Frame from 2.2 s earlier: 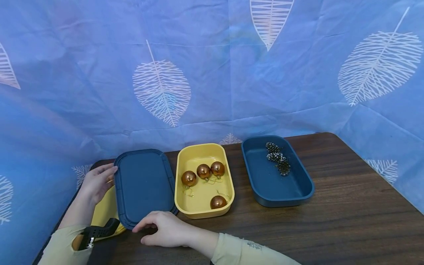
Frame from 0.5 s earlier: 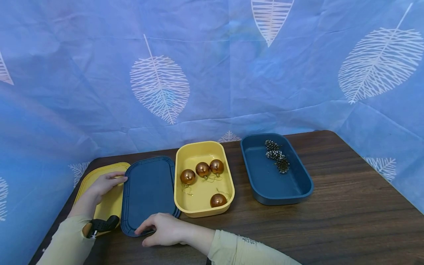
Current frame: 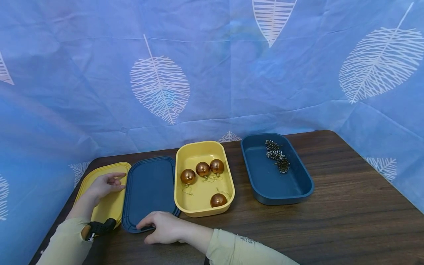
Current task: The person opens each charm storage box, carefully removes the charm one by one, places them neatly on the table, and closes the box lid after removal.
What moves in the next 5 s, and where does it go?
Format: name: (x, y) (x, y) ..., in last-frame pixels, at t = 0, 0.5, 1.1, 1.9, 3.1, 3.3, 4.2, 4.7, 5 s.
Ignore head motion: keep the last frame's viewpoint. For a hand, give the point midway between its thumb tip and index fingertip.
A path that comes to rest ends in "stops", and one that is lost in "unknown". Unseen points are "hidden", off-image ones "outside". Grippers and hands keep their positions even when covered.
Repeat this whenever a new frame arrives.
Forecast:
left hand: (130, 180) (129, 183) (131, 183) (153, 165) (185, 186) unknown
right hand: (145, 236) (146, 233) (145, 231) (150, 229) (195, 176) (194, 175) (193, 177) (193, 181) (194, 181)

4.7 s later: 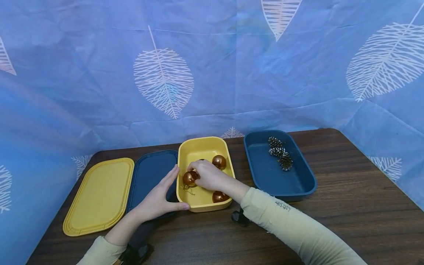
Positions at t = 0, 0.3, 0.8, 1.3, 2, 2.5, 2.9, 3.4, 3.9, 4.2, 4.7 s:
copper ball ornament: (190, 178) (190, 178) (192, 176) (192, 178) (190, 190) (195, 206) (195, 215) (194, 226) (194, 231) (194, 232) (194, 227)
right hand: (196, 177) (196, 176) (198, 176) (199, 177) (198, 189) (202, 205) (203, 215) (202, 224) (201, 231) (201, 232) (200, 228)

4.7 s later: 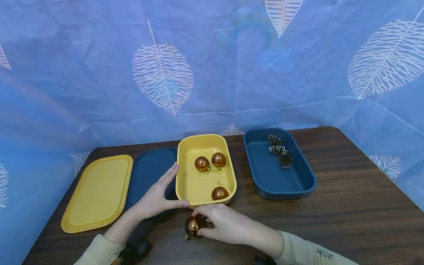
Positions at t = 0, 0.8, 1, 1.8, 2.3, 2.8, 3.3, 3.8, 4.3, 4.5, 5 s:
copper ball ornament: (194, 227) (193, 228) (195, 230) (196, 253) stops
copper ball ornament: (220, 194) (220, 194) (220, 194) (220, 194) (218, 192) (212, 187) (217, 208) (223, 226) stops
right hand: (199, 226) (199, 226) (201, 224) (216, 189) (218, 195) (215, 187) (222, 207) (229, 225) stops

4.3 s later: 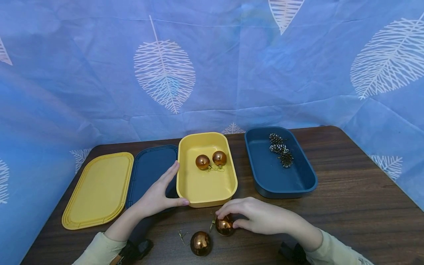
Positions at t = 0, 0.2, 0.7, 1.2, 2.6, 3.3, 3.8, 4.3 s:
copper ball ornament: (225, 225) (225, 224) (225, 224) (214, 232) stops
right hand: (230, 224) (230, 223) (228, 223) (229, 222) (214, 162) (207, 159) (206, 160) (205, 162)

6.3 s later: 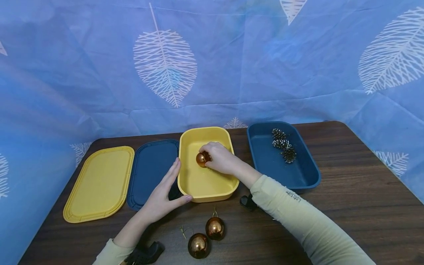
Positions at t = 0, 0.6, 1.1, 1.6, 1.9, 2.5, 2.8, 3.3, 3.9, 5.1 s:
copper ball ornament: (203, 159) (202, 160) (215, 175) (230, 202) (233, 210) (235, 214) (236, 214) (234, 214) (234, 216) (244, 223)
right hand: (207, 159) (207, 161) (221, 175) (236, 203) (238, 211) (240, 213) (240, 213) (240, 213) (240, 213) (236, 178)

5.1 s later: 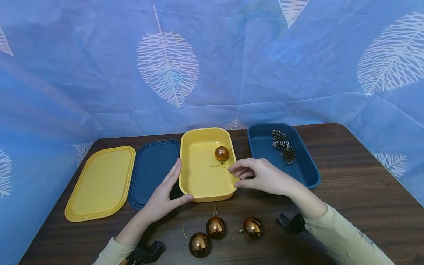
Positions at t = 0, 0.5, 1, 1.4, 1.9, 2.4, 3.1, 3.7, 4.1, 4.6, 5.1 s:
copper ball ornament: (222, 154) (222, 154) (222, 153) (221, 154) (221, 153) (218, 155) (219, 161) (242, 176) (254, 188) (264, 201) (265, 207)
right hand: (237, 178) (231, 161) (222, 149) (221, 149) (221, 152) (218, 155) (221, 160) (246, 177) (259, 188) (269, 202) (270, 210)

